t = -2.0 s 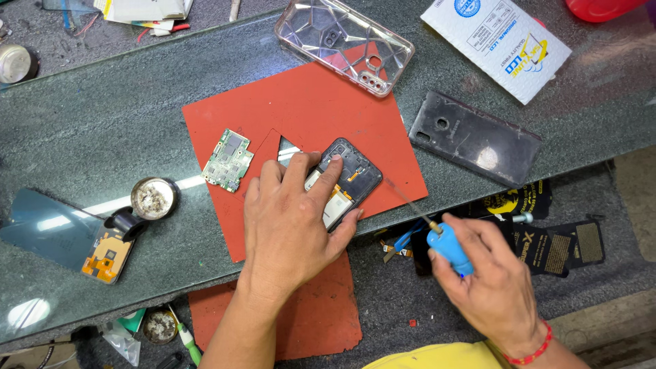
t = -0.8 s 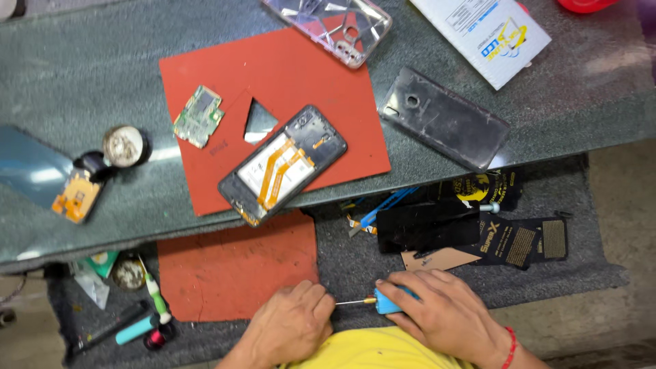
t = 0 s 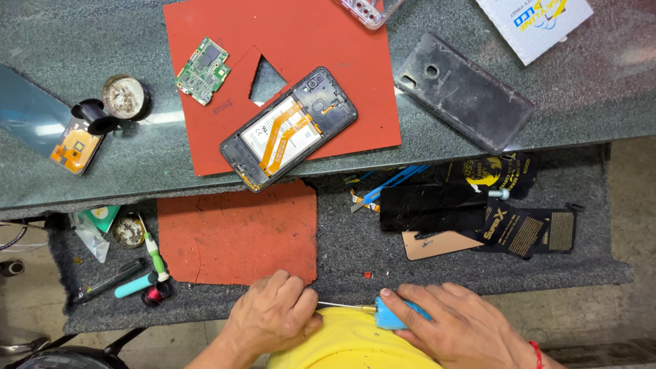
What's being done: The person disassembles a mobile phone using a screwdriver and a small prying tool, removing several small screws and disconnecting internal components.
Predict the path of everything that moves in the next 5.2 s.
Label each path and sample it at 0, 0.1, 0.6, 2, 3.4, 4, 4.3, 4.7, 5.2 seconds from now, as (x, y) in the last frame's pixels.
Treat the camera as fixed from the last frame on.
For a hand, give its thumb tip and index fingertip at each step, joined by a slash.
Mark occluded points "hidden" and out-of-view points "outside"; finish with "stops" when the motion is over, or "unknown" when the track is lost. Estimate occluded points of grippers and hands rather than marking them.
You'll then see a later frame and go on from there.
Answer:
opened black smartphone: (289, 129) (289, 129) (289, 129) (314, 110) (311, 115) stops
blue electric tool with thin metal rod: (402, 314) (410, 299) (456, 269) (450, 270) stops
silver precision screwdriver: hidden hidden hidden (331, 153) (270, 170) (274, 169) (260, 136) stops
left hand: (313, 313)/(299, 307) (324, 301)/(312, 294) (365, 267)/(351, 264) (280, 183)/(228, 125) (264, 179)/(235, 141) (265, 178)/(236, 140) (267, 177)/(238, 139) (268, 176)/(228, 131) (270, 177)/(231, 133)
right hand: (399, 336)/(386, 295) (409, 322)/(398, 282) (456, 290)/(451, 257) (349, 139)/(388, 123) (288, 195)/(273, 164) (291, 182)/(282, 157) (272, 155)/(264, 137) (266, 147)/(256, 129) (269, 163)/(256, 131)

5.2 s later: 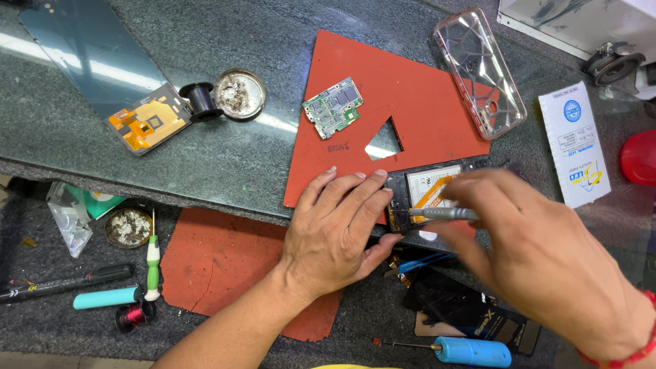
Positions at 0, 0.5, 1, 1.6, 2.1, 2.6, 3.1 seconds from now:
opened black smartphone: (435, 192) (419, 182) (342, 175) (334, 188) stops
silver precision screwdriver: (449, 213) (475, 200) (483, 203) (458, 215) (453, 216) (443, 218) (439, 221)
left hand: (394, 239)/(388, 190) (401, 237)/(396, 188) (381, 237)/(391, 174) stops
right hand: (446, 242)/(448, 211) (496, 226)/(505, 210) (559, 221)/(572, 216) (532, 221)/(557, 221) (528, 224)/(552, 224) (525, 228)/(551, 228) (520, 234)/(548, 236)

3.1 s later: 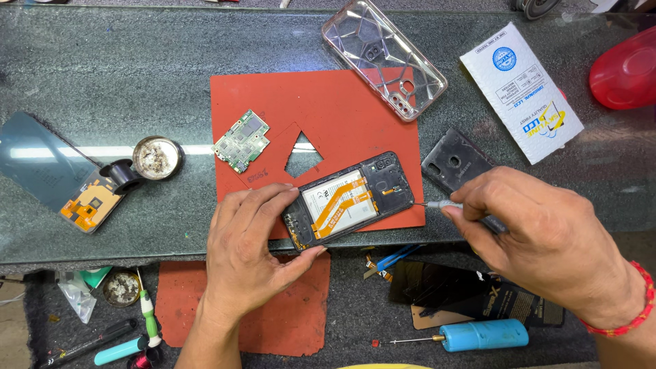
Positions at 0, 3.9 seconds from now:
silver precision screwdriver: (459, 207) (428, 356)

